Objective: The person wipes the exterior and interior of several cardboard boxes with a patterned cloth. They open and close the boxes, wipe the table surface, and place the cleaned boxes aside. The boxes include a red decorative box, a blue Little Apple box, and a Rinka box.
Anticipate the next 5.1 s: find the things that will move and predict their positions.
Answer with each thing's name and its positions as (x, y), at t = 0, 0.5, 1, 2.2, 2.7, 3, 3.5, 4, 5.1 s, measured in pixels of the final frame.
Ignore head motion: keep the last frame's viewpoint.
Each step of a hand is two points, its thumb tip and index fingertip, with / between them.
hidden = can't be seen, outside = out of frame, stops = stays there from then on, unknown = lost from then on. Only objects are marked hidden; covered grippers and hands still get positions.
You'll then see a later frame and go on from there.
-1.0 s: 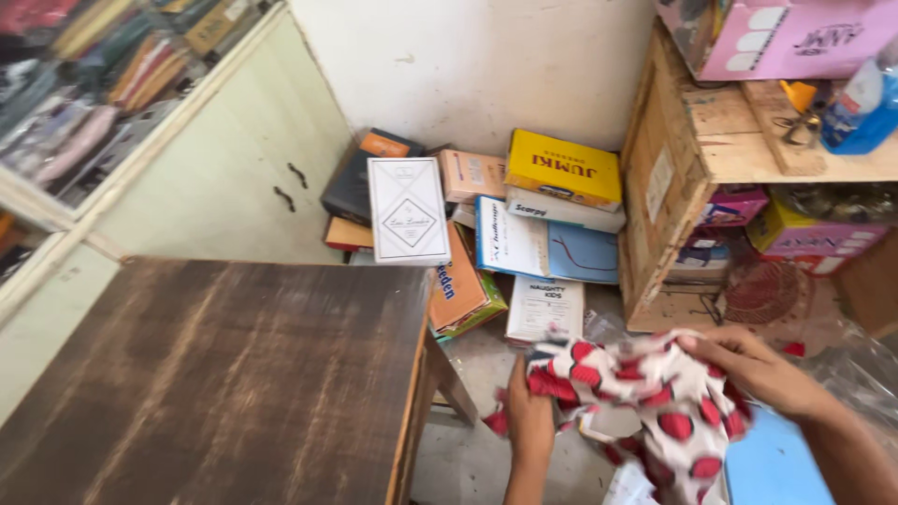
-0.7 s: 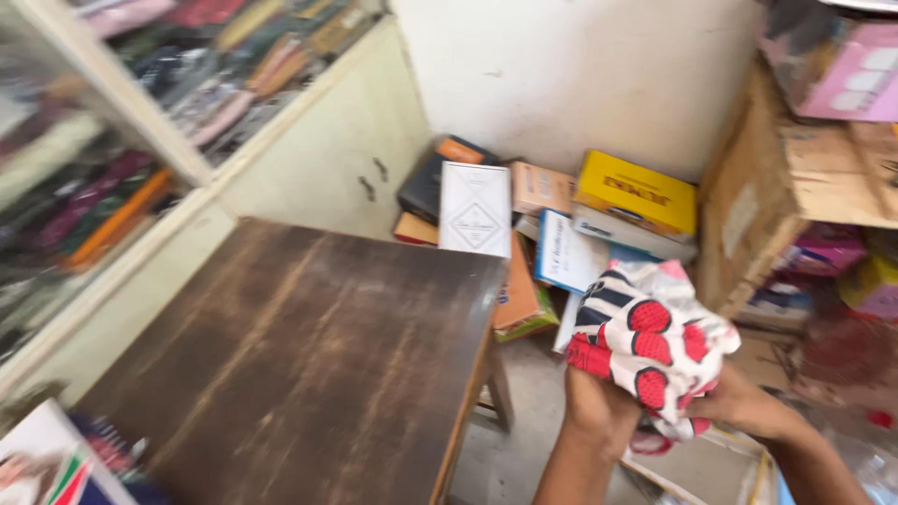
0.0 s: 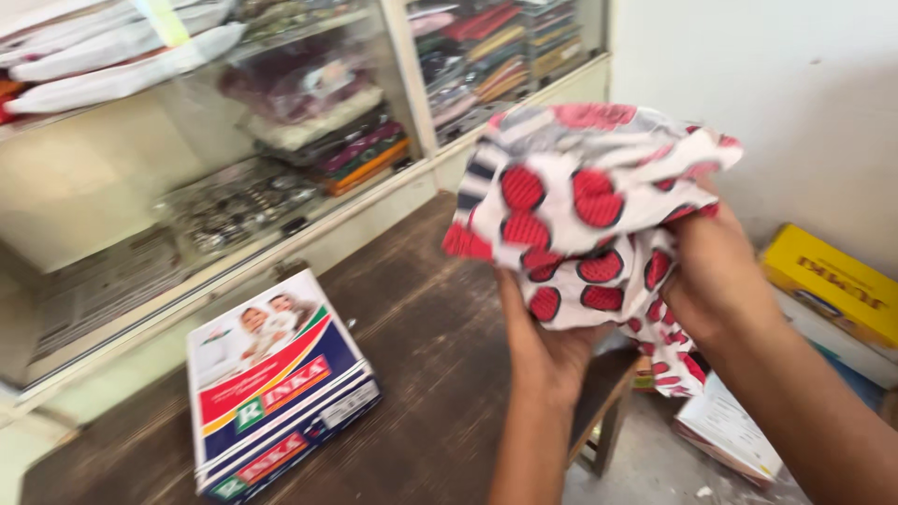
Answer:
white cloth with red dots: (596, 217) (528, 347) (522, 332) (424, 423) outside (255, 455) (479, 253) (514, 277) (438, 282)
Rinka cardboard box: (278, 382) (278, 382) (278, 382) (152, 394) outside outside (258, 417) (292, 379) (293, 360)
left hand: (502, 272)/(552, 244) (412, 279)/(400, 271) (532, 373)/(488, 318) outside outside outside (150, 490)/(167, 489) (258, 418)/(221, 410) (444, 337)/(408, 322)
right hand: (656, 202)/(640, 173) (606, 378)/(582, 326) (494, 285)/(489, 276) (375, 433)/(362, 394) outside (208, 471)/(186, 459) (455, 241)/(449, 231) (508, 275)/(490, 247) (413, 324)/(401, 294)

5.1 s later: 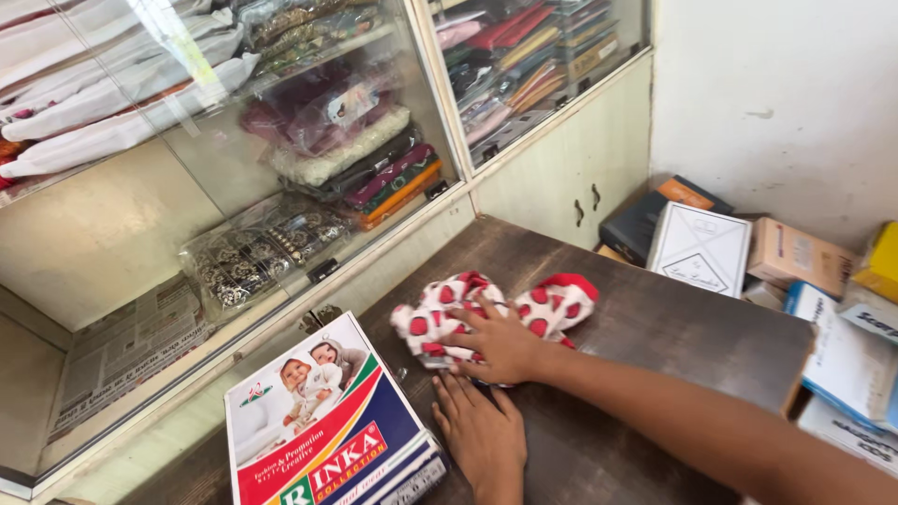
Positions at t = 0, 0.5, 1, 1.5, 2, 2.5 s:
white cloth with red dots: (484, 320) (518, 246) (657, 274) (696, 253) (352, 448) (441, 338)
Rinka cardboard box: (323, 428) (323, 428) (323, 428) (323, 428) (343, 413) (357, 407)
left hand: (496, 385)/(453, 368) (487, 388)/(446, 368) (493, 375)/(452, 360) (763, 459)/(760, 408) outside/(249, 491) outside/(263, 486)
right hand: (459, 370)/(443, 335) (472, 268)/(473, 247) (595, 277)/(604, 249) (702, 270)/(693, 240) (361, 454)/(326, 416) (426, 333)/(409, 307)

